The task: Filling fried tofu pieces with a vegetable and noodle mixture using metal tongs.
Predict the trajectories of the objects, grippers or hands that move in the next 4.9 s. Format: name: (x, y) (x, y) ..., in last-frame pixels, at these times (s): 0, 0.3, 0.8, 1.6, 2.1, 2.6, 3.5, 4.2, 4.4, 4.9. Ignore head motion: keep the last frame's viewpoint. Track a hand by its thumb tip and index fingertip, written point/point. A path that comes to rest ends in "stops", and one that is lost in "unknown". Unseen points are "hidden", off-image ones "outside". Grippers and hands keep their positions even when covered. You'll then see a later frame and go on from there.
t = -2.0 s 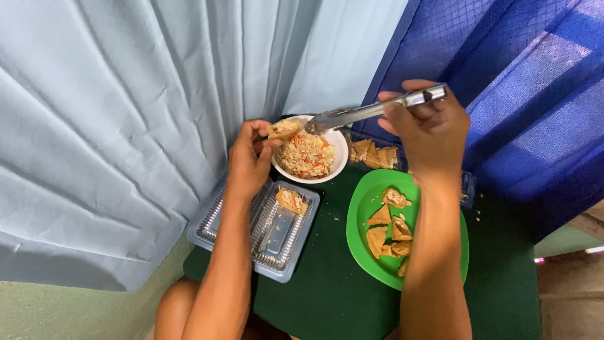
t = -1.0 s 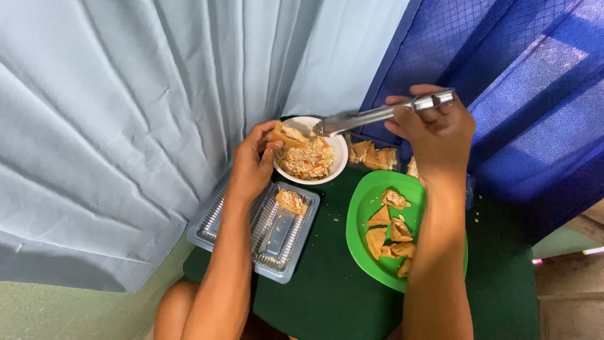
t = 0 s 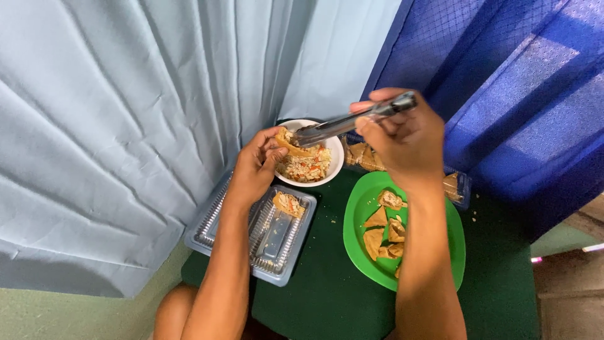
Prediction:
metal tongs: (354, 120) (358, 121) (351, 125) (335, 129) (370, 111) (354, 114) (347, 126) (373, 112) (367, 119) (368, 118)
stuffed fried tofu piece: (292, 144) (290, 143) (293, 150) (277, 130) (285, 136) (285, 140) (276, 131) (286, 134) stops
left hand: (283, 151)/(282, 129) (283, 150)/(280, 128) (288, 153)/(290, 132) (276, 140)/(265, 132) (278, 151)/(271, 135) (284, 154)/(275, 135) (272, 143)/(265, 123) (280, 148)/(276, 129) stops
right hand: (357, 122)/(374, 97) (363, 124)/(378, 98) (354, 125)/(366, 100) (338, 126)/(346, 111) (388, 103)/(403, 88) (358, 111)/(377, 90) (353, 119)/(366, 105) (388, 103)/(403, 94) (372, 113)/(386, 99) (377, 112)/(390, 98)

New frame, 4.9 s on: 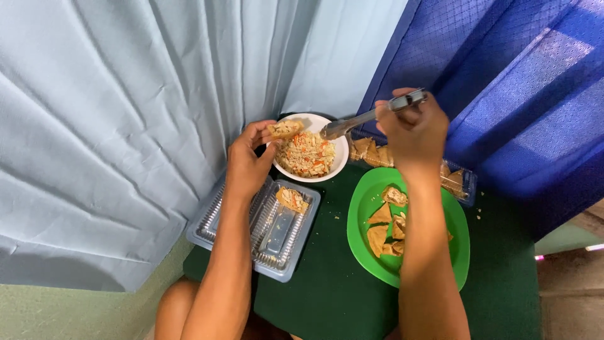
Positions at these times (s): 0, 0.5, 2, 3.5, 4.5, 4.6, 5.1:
metal tongs: (372, 114) (365, 111) (358, 118) (359, 110) (364, 103) (378, 98) (359, 114)
stuffed fried tofu piece: (285, 128) (294, 138) (281, 127) (297, 137) (290, 134) (283, 131) (284, 132)
left hand: (280, 144)/(276, 122) (284, 148)/(287, 124) (275, 137)/(272, 117) (288, 147)/(292, 124) (284, 142)/(284, 122) (275, 139)/(273, 119) (275, 141)/(274, 121)
right hand: (382, 108)/(395, 94) (378, 107)/(394, 86) (360, 113)/(375, 98) (363, 110)/(378, 84) (378, 98)/(394, 78) (393, 92)/(411, 77) (359, 111)/(368, 97)

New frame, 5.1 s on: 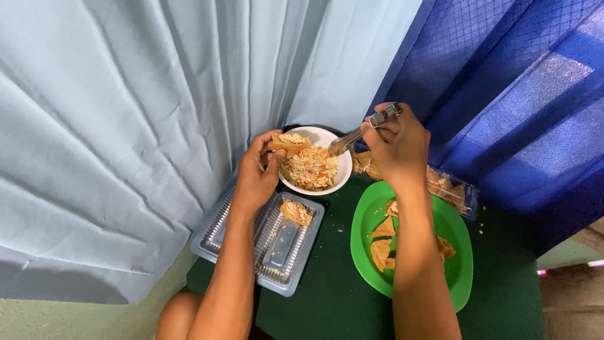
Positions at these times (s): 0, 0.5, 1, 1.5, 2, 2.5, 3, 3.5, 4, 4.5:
metal tongs: (364, 128) (372, 119) (371, 124) (372, 123) (370, 122) (373, 122) (386, 119) (347, 130) (352, 129) (370, 114)
stuffed fried tofu piece: (290, 143) (297, 148) (297, 148) (301, 150) (301, 150) (299, 149) (291, 140) (286, 136) stops
left hand: (281, 152)/(280, 133) (287, 158)/(290, 134) (289, 156)/(291, 135) (292, 158)/(293, 130) (291, 158)/(293, 130) (290, 156)/(292, 128) (284, 149)/(280, 127) (280, 148)/(275, 131) (284, 148)/(277, 132) (284, 153)/(275, 138)
right hand: (365, 125)/(374, 112) (383, 115)/(399, 96) (378, 121)/(395, 100) (380, 121)/(398, 99) (385, 117)/(402, 97) (385, 117)/(404, 97) (402, 112)/(418, 98) (350, 127)/(364, 115) (358, 124)/(372, 112) (398, 106)/(411, 103)

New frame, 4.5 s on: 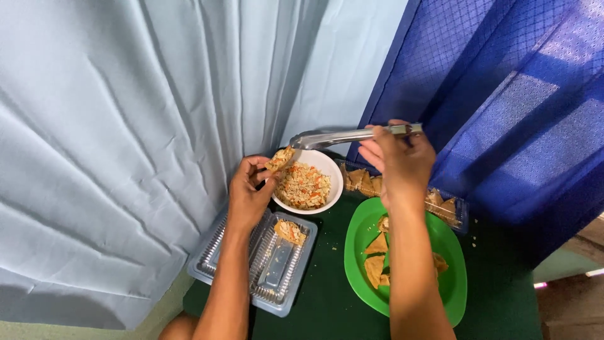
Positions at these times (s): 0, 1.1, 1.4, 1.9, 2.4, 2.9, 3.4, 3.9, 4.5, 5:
metal tongs: (356, 135) (354, 143) (359, 142) (351, 145) (371, 139) (339, 155) (324, 169) (327, 163) (354, 153) (346, 160)
stuffed fried tofu piece: (280, 160) (289, 167) (291, 167) (293, 169) (284, 163) (278, 160) stops
left hand: (279, 175)/(270, 161) (280, 176)/(278, 154) (283, 176)/(278, 153) (283, 175)/(281, 151) (277, 173)/(273, 149) (272, 169)/(266, 153) (273, 173)/(266, 156) stops
right hand: (380, 127)/(393, 123) (373, 136)/(385, 124) (377, 133)/(391, 122) (372, 136)/(384, 127) (396, 129)/(409, 123) (346, 147)/(360, 139) (331, 160)/(339, 151) (332, 159)/(342, 146) (360, 148)/(371, 138) (351, 155)/(361, 146)

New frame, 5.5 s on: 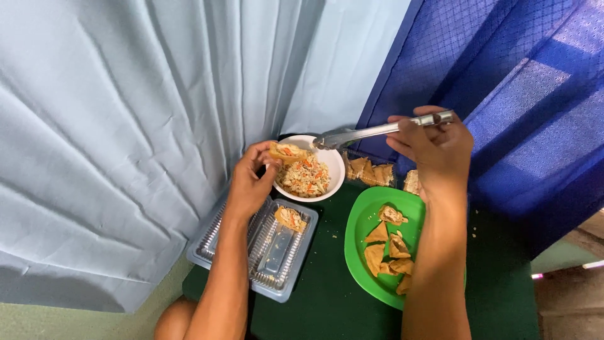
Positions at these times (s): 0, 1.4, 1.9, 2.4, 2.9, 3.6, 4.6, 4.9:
metal tongs: (382, 129) (347, 146) (375, 132) (377, 131) (342, 144) (354, 133) (349, 140) (344, 141)
right hand: (406, 121)/(419, 114) (353, 140)/(364, 132) (398, 125)/(411, 114) (396, 123)/(408, 117) (349, 140)/(358, 134) (373, 126)/(387, 115) (355, 136)/(366, 129) (351, 138)/(360, 133)

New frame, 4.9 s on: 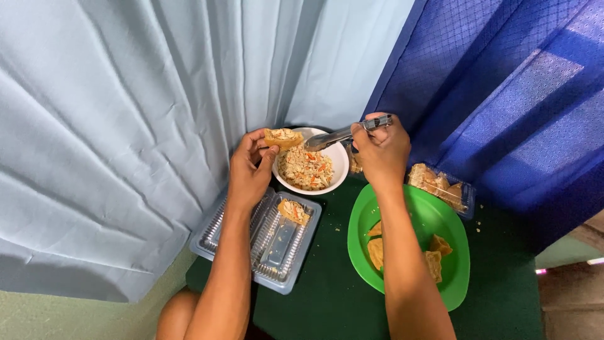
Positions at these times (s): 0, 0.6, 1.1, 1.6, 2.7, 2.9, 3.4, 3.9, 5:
metal tongs: (348, 132) (352, 122) (356, 122) (357, 122) (335, 139) (355, 135) (339, 142) (344, 135) (353, 132)
stuffed fried tofu piece: (282, 138) (293, 147) (293, 146) (291, 144) (280, 138) stops
right hand: (355, 130)/(365, 124) (371, 118)/(387, 102) (377, 116)/(392, 103) (379, 117)/(395, 103) (342, 135)/(353, 128) (359, 130)/(375, 122) (348, 134)/(356, 127) (346, 134)/(358, 123) (353, 132)/(362, 124)

